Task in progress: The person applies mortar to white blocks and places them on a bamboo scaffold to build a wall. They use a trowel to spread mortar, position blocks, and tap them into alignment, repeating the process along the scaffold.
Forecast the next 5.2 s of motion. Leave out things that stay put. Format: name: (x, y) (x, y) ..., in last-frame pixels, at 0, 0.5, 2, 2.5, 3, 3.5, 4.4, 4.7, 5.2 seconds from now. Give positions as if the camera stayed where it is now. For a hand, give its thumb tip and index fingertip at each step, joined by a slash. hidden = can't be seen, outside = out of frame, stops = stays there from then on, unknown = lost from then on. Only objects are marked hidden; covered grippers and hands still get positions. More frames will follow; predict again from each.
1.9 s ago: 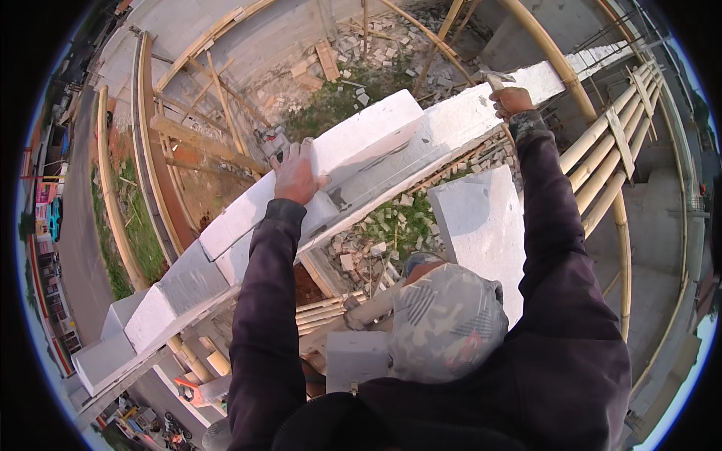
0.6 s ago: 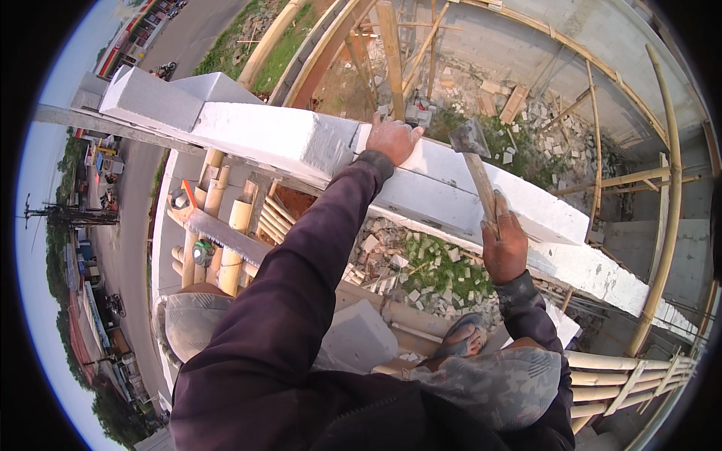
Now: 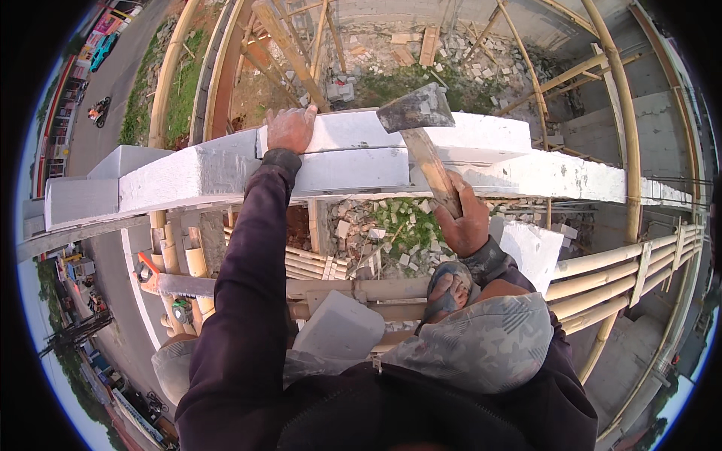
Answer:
wooden-handled hatchet hammer: (424, 144) (571, 301) (557, 298) (550, 308) stops
white mortar bucket: (159, 365) (159, 365) (159, 365) (159, 365) (159, 365) (159, 365) (159, 380) (115, 346) (145, 353)
oval-bladed trowel: hidden hidden hidden hidden hidden (186, 381) (199, 368) (182, 332) (258, 309)
left hand: (314, 108)/(303, 119) (302, 117)/(289, 98) (374, 144)/(371, 113) (427, 262)/(428, 259) (338, 303)/(339, 293) (242, 408)/(245, 405) (233, 418)/(232, 414) (208, 402)/(208, 390) (234, 395)/(231, 381)
right hand: (437, 206)/(451, 170) (549, 313)/(551, 319) (539, 306)/(534, 313) (531, 302)/(522, 304) (521, 265)/(530, 263) (383, 318)/(390, 319) (200, 369)/(193, 351) (221, 344)/(231, 334) (311, 350)/(298, 323)

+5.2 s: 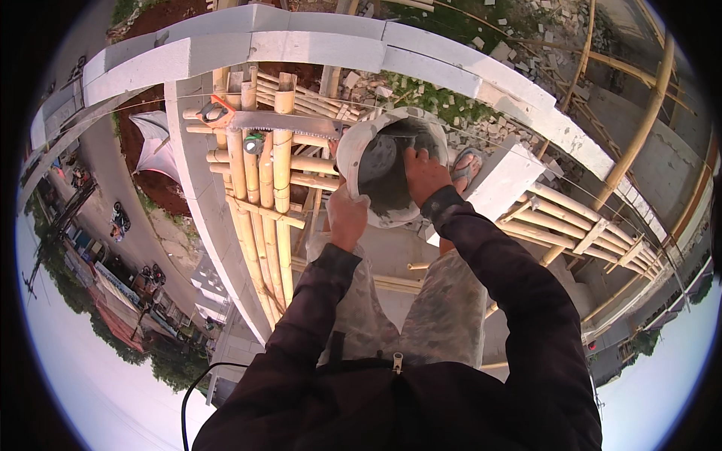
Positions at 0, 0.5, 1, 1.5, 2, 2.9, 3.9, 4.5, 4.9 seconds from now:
white mortar bucket: (391, 167) (450, 181) (473, 174) (477, 162) (451, 161) (445, 164) (490, 156) (453, 149) (420, 131)
oval-bladed trowel: (404, 147) (431, 179) (468, 186) (495, 173) (526, 124) (551, 132) (509, 153) (438, 156) (489, 151)
left hand: (365, 198)/(360, 190) (399, 195)/(396, 191) (432, 181)/(429, 177) (438, 167)/(434, 164) (414, 176)/(413, 168) (412, 181)/(409, 168) (463, 173)/(457, 164) (417, 154)/(415, 149) (388, 144)/(387, 134)
right hand: (417, 174)/(414, 158) (435, 200)/(441, 199) (477, 210)/(478, 208) (502, 199)/(500, 194) (534, 147)/(537, 138) (548, 157)/(555, 149) (503, 180)/(509, 174) (446, 185)/(449, 176) (473, 174)/(474, 172)

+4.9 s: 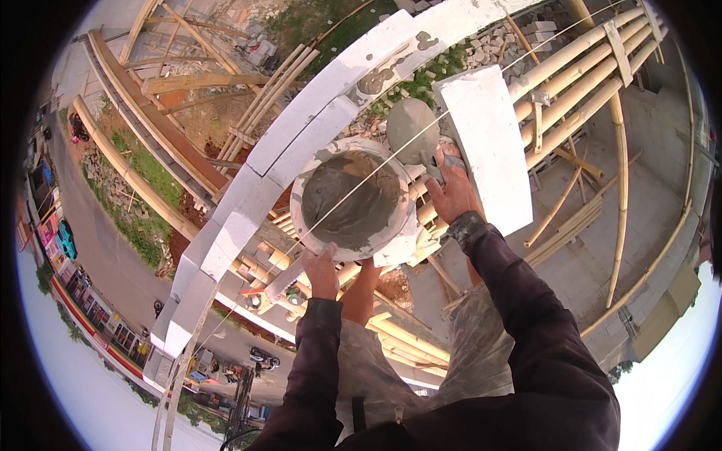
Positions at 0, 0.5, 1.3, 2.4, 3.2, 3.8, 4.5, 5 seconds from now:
white mortar bucket: (352, 201) (343, 227) (338, 226) (343, 210) (337, 206) (359, 182) (388, 90) (343, 52)
oval-bladed trowel: (417, 141) (403, 94) (408, 125) (443, 31) (367, 100) (414, 106) (422, 52) (353, 50)
left hand: (334, 245)/(328, 237) (321, 265)/(316, 255) (316, 262)/(310, 252) (303, 222)/(303, 213) (297, 218)/(296, 214) (311, 196)/(312, 188) (350, 121)/(344, 115) (309, 88)/(300, 86)
right hand: (426, 181)/(432, 171) (391, 111)/(397, 117) (397, 150)/(404, 152) (429, 44)/(424, 46) (377, 110)/(381, 111) (430, 108)/(437, 114) (455, 90)/(457, 81) (389, 52)/(388, 42)

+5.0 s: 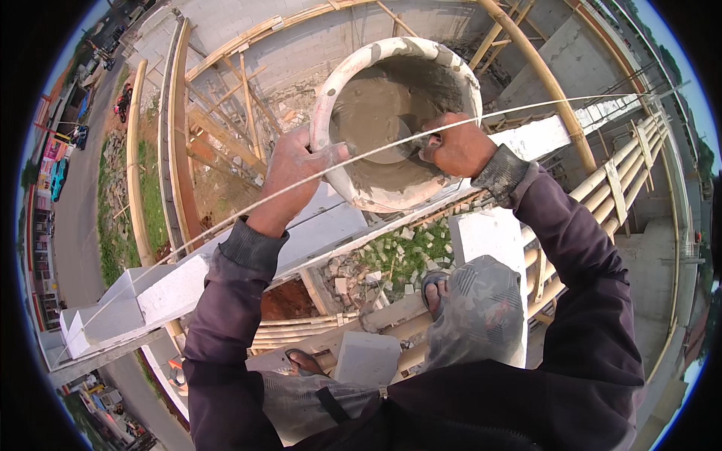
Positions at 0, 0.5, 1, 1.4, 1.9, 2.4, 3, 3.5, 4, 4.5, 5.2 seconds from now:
white mortar bucket: (396, 124) (349, 97) (293, 99) (297, 105) (367, 96) (403, 94) (370, 95) (366, 100) (343, 118) (311, 103) (308, 102)
oval-bladed trowel: (397, 140) (509, 129) (514, 170) (517, 154) (566, 180) (389, 83) (386, 65) (392, 91) (355, 125) (421, 177) (375, 228)
left hand: (349, 145)/(338, 146) (282, 119)/(287, 117) (233, 127)/(233, 123) (240, 131)/(237, 126) (315, 120)/(313, 114) (365, 128)/(358, 125) (354, 139)/(346, 137) (352, 152)/(342, 149) (322, 156)/(319, 159) (286, 123)/(285, 127) (272, 120)/(276, 124)
right hand: (430, 151)/(431, 143) (559, 162)/(554, 165) (532, 186)/(531, 179) (530, 177)/(528, 168) (567, 211)/(567, 207) (420, 122)/(416, 111) (421, 112)/(414, 98) (400, 95)/(394, 98) (398, 139)/(410, 142) (483, 204)/(484, 207) (345, 253)/(361, 252)

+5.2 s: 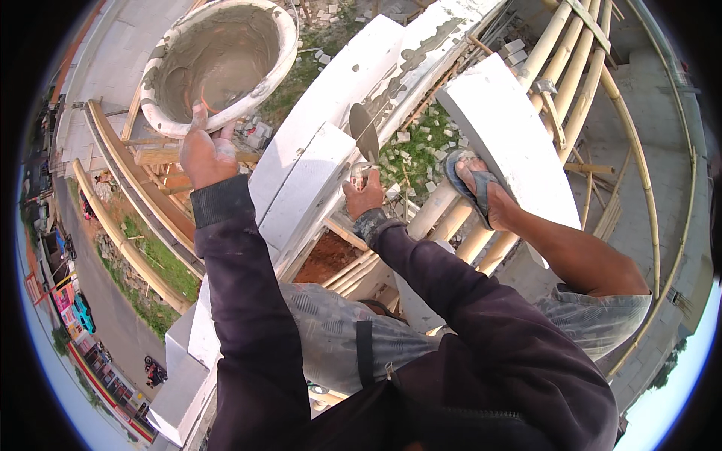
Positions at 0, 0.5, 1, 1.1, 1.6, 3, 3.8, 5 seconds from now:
white mortar bucket: (219, 65) (232, 42) (242, 41) (241, 40) (244, 31) (363, 267) (370, 410) (355, 427)
oval-bladed trowel: (364, 142) (390, 163) (369, 140) (368, 141) (380, 144) (376, 259) (385, 411) hidden
left hand: (194, 105)/(202, 106) (207, 82)/(214, 85) (212, 79)/(215, 81) (212, 77)/(215, 79) (222, 69)/(226, 71) (353, 341)/(344, 333) (359, 432)/(352, 423) (350, 396)/(330, 390)
right hand: (348, 182)/(364, 173) (386, 209)/(398, 192) (366, 189)/(370, 173) (368, 192)/(373, 175) (373, 196)/(387, 185) (455, 318)/(455, 290) (483, 264)/(483, 260) (531, 219)/(535, 214)

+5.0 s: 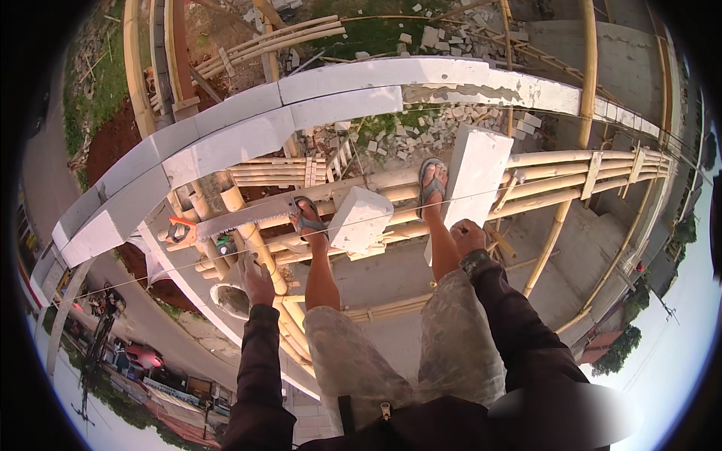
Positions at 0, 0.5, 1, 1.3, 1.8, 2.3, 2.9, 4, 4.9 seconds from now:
large white concrete block: (472, 186) (459, 191) (458, 193) (462, 196) (476, 195) (476, 187) (494, 201) (466, 92) (441, 82)
left hand: (263, 266)/(250, 254) (332, 209)/(325, 193) (323, 217)/(319, 205) (342, 218)/(336, 208) (324, 259)/(313, 249) (411, 234)/(398, 209) (405, 221)/(391, 189) (447, 118)/(442, 115) (413, 92)/(417, 90)
right hand: (451, 230)/(455, 229) (475, 203)/(484, 200) (468, 215)/(473, 198) (466, 220)/(478, 204) (474, 228)/(493, 214) (505, 235)/(518, 212) (537, 209)/(537, 178) (526, 113)/(522, 86) (488, 101)/(482, 78)

